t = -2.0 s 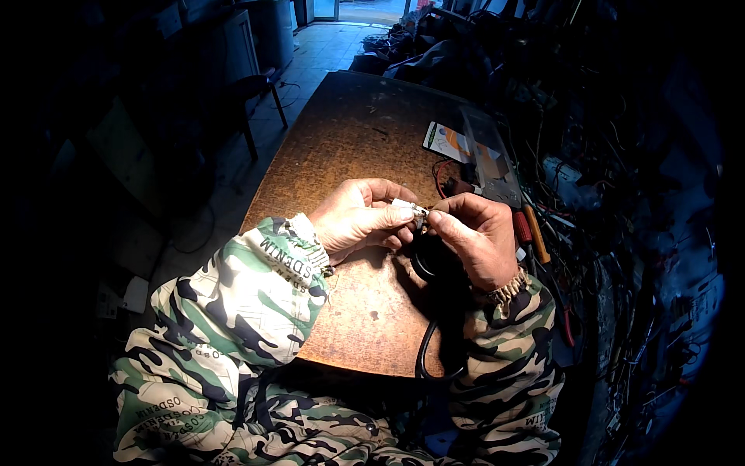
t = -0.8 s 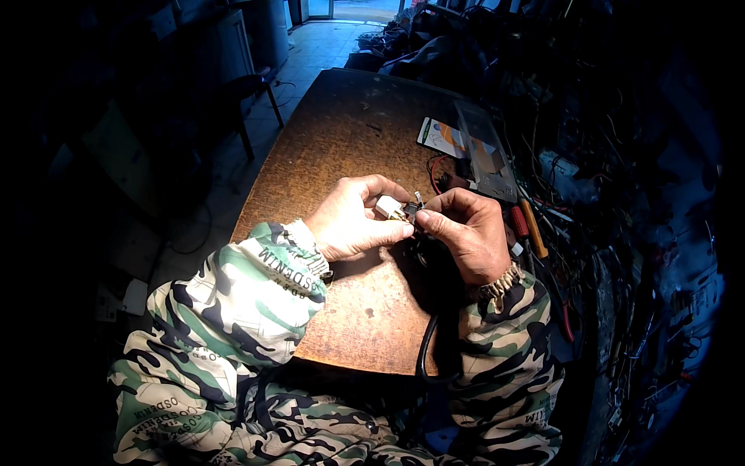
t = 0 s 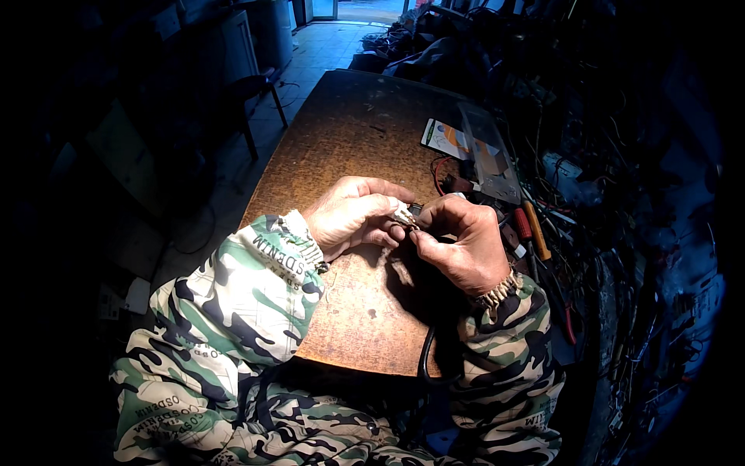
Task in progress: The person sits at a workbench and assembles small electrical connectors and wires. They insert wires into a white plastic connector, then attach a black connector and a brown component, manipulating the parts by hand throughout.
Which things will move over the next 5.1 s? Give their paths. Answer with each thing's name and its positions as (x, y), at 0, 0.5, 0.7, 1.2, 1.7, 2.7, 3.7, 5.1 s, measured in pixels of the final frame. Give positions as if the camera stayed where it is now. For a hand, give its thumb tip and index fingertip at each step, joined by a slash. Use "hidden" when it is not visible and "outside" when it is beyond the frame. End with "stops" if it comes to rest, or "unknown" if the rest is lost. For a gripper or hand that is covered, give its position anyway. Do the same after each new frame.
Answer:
white plastic connector: (399, 211) (407, 210) (410, 209) (405, 200) (397, 196) (396, 201) (403, 203) (400, 208)
left hand: (396, 199)/(410, 199) (398, 196)/(408, 201) (401, 194)/(408, 205) (397, 189)/(409, 192) (402, 198)/(411, 191) (404, 209)/(412, 192) (409, 212)/(418, 194) (407, 218)/(414, 199)
right hand: (416, 238)/(423, 228) (423, 229)/(428, 225) (425, 228)/(427, 226) (421, 218)/(423, 209) (433, 204)/(431, 201) (425, 222)/(428, 220) (434, 221)/(431, 217) (426, 220)/(422, 222)

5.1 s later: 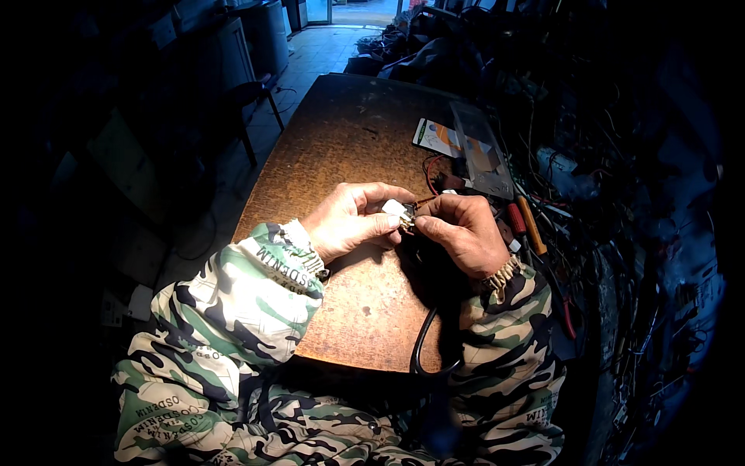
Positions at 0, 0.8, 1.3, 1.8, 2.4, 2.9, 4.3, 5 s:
left hand: (400, 218)/(407, 200) (401, 223)/(404, 210) (404, 225)/(406, 212) (403, 229)/(402, 208) (403, 234)/(405, 212) (400, 219)/(400, 210) stops
right hand: (419, 220)/(416, 222) (417, 223)/(413, 221) (411, 229)/(412, 223) (420, 229)/(420, 227) (417, 230)/(418, 231) (442, 210)/(426, 211) (419, 242)/(418, 236) (422, 233)/(421, 231)

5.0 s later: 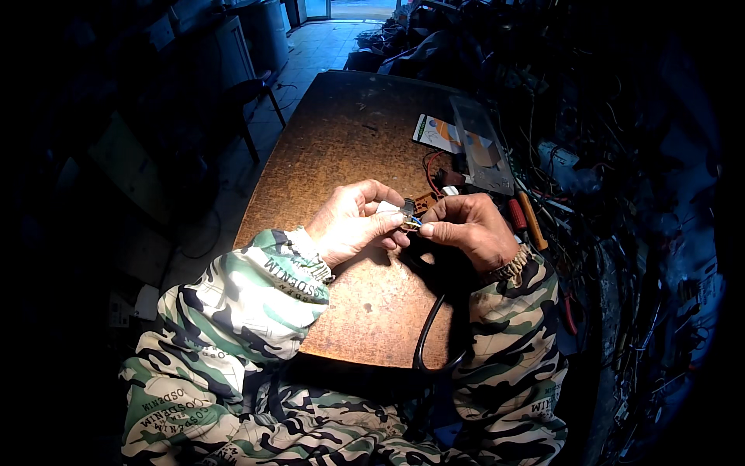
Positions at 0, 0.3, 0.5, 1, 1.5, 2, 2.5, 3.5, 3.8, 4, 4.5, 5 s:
white plastic connector: (389, 210) (389, 207) (388, 205) (387, 208) (389, 210) (397, 213) (389, 216) (382, 207) (380, 204) (379, 202) (375, 198) (374, 196)
coiled black cable with colored wire ends: (433, 263) (434, 263) (433, 262) (432, 265) (433, 265) (435, 265) (432, 265) (420, 286) (420, 283) (428, 277) (422, 268) (423, 262)
left hand: (402, 212)/(400, 204) (403, 211)/(403, 203) (399, 211)/(403, 197) (404, 224)/(405, 201) (406, 223)/(408, 204) (402, 219)/(410, 205) (403, 227)/(406, 219) (376, 197)/(376, 202) (373, 196)/(377, 204) (378, 196)/(389, 200) (379, 196)/(381, 184) (373, 197)/(378, 188)
right hand: (423, 230)/(422, 227) (425, 217)/(424, 227) (425, 217)/(423, 226) (421, 216)/(422, 226) (421, 218)/(426, 230) (424, 221)/(430, 228) (416, 221)/(426, 224) (394, 237)/(403, 197) (394, 237)/(405, 209) (401, 235)/(409, 208) (397, 228)/(408, 199) (398, 225)/(411, 198)

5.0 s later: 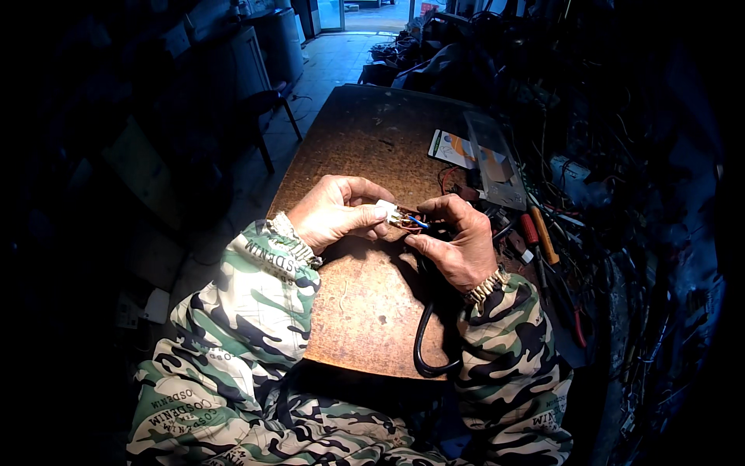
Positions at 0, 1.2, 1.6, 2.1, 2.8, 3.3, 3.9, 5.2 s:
left hand: (386, 210)/(391, 201) (386, 215)/(389, 208) (391, 219)/(393, 213) (394, 226)/(396, 216) (403, 231)/(405, 222) (403, 227)/(402, 219) stops
right hand: (410, 238)/(423, 212) (420, 233)/(425, 208) (418, 229)/(422, 215) (417, 228)/(422, 221) (421, 230)/(424, 224) (437, 235)/(434, 228) (433, 236)/(432, 230) (423, 241)/(427, 229)

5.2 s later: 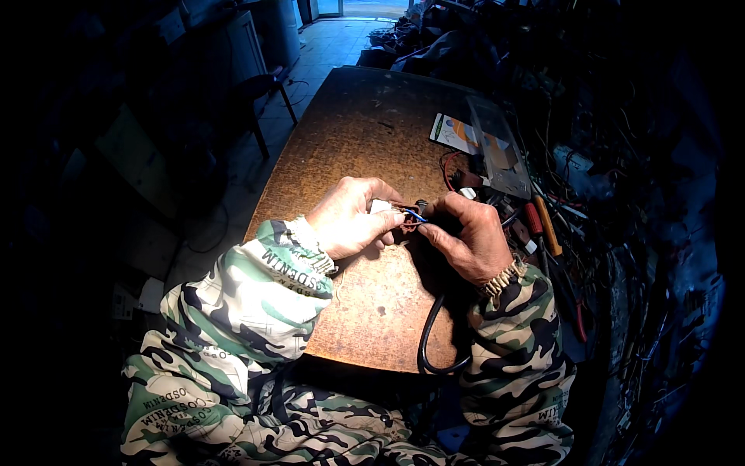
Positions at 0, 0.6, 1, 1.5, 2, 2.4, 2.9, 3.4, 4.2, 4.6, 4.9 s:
white plastic connector: (381, 207) (383, 209) (384, 207) (384, 207) (381, 203) (383, 202) (389, 205) (390, 206) (397, 203) (393, 204) (390, 203)

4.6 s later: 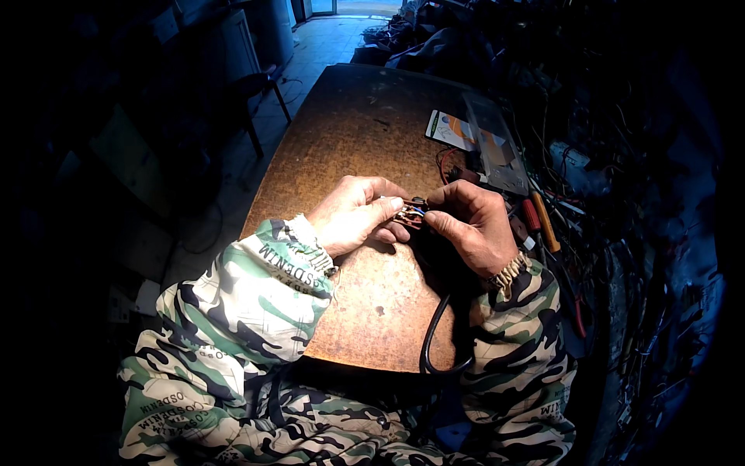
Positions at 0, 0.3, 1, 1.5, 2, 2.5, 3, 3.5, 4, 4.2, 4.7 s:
white plastic connector: (388, 200) (384, 200) (382, 198) (384, 197) (381, 196) (382, 196) (376, 196) (380, 194) (372, 196) (388, 196) (387, 199)
right hand: (427, 216)/(429, 205) (428, 223)/(427, 201) (429, 217)/(425, 200) (432, 222)/(428, 201) (427, 221)/(424, 199) (428, 220)/(425, 197) (453, 242)/(457, 212) (454, 225)/(457, 213) (428, 217)/(424, 216) stops

